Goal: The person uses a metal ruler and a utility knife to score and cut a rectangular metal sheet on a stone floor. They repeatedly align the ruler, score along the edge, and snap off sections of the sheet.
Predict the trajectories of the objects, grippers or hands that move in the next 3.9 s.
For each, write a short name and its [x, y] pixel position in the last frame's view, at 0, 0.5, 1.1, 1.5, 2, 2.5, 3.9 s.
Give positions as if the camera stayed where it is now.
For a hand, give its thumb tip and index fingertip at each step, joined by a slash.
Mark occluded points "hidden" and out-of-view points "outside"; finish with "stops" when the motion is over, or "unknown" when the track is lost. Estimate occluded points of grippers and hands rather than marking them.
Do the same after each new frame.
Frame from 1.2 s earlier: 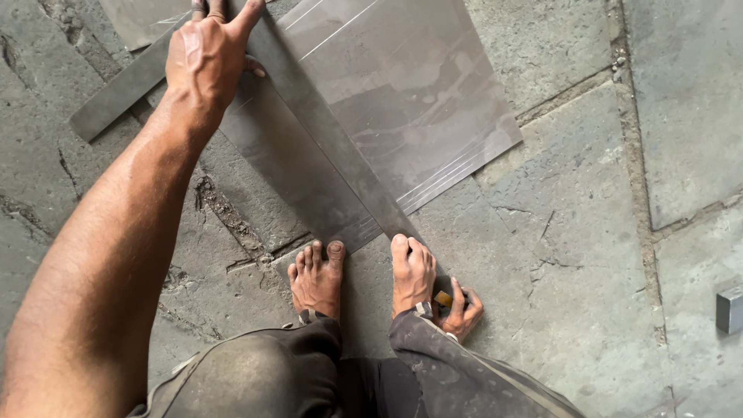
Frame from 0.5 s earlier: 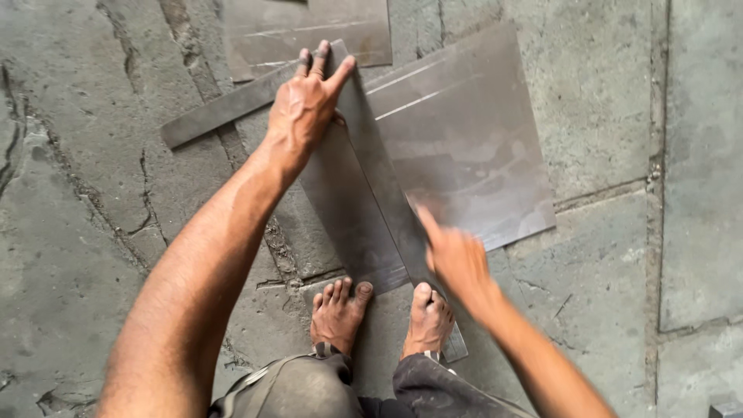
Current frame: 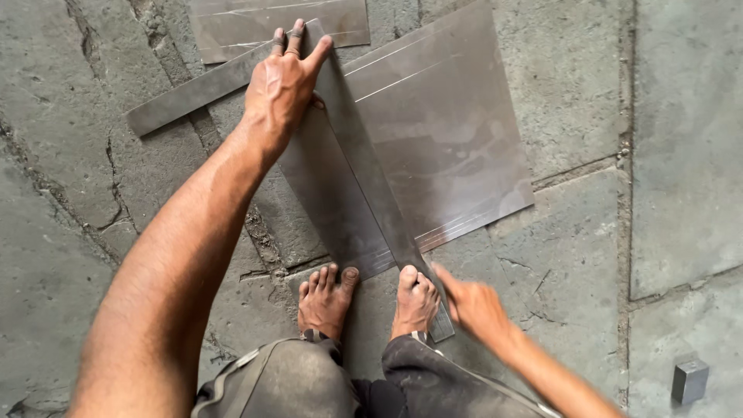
L-shaped metal ruler: [341, 110] [348, 129] [189, 52] [9, 215] [103, 347] stops
scored rectangular metal sheet: [406, 139] [406, 139] [406, 139] [406, 139] [406, 139] [432, 163] outside
yellow utility knife: hidden [444, 340] [379, 317] [432, 232] [189, 342] stops
small dark tape measure: hidden hidden hidden hidden [438, 260] [525, 251] [196, 245]
left hand: [312, 95]/[329, 34] [323, 144]/[319, 141] [327, 214]/[291, 196] [216, 303]/[181, 311] [355, 287]/[345, 267] [298, 287]/[280, 265] [197, 240]/[178, 229]
right hand: [445, 289]/[434, 255] [439, 349]/[458, 323] [382, 313]/[383, 289] [429, 214]/[441, 190] [431, 257]/[431, 240] [510, 247]/[540, 231] [512, 146]/[527, 127]

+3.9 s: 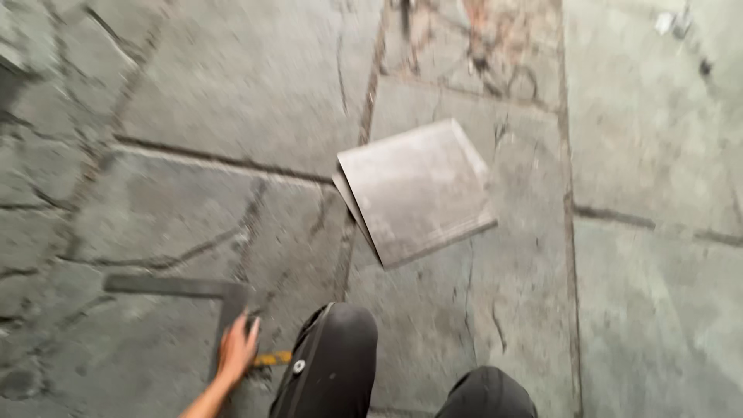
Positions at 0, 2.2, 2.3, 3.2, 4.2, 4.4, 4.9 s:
long-handled metal shears: hidden hidden hidden [273, 244] [251, 70] [289, 101] [400, 254]
small dark tape measure: [250, 323] hidden hidden hidden hidden hidden [60, 206]
right hand: [475, 363]/[482, 360] [431, 305]/[424, 278] [447, 327]/[440, 301] [379, 314]/[371, 289] [347, 155]/[352, 136] [405, 198]/[406, 181] [487, 369]/[493, 348]

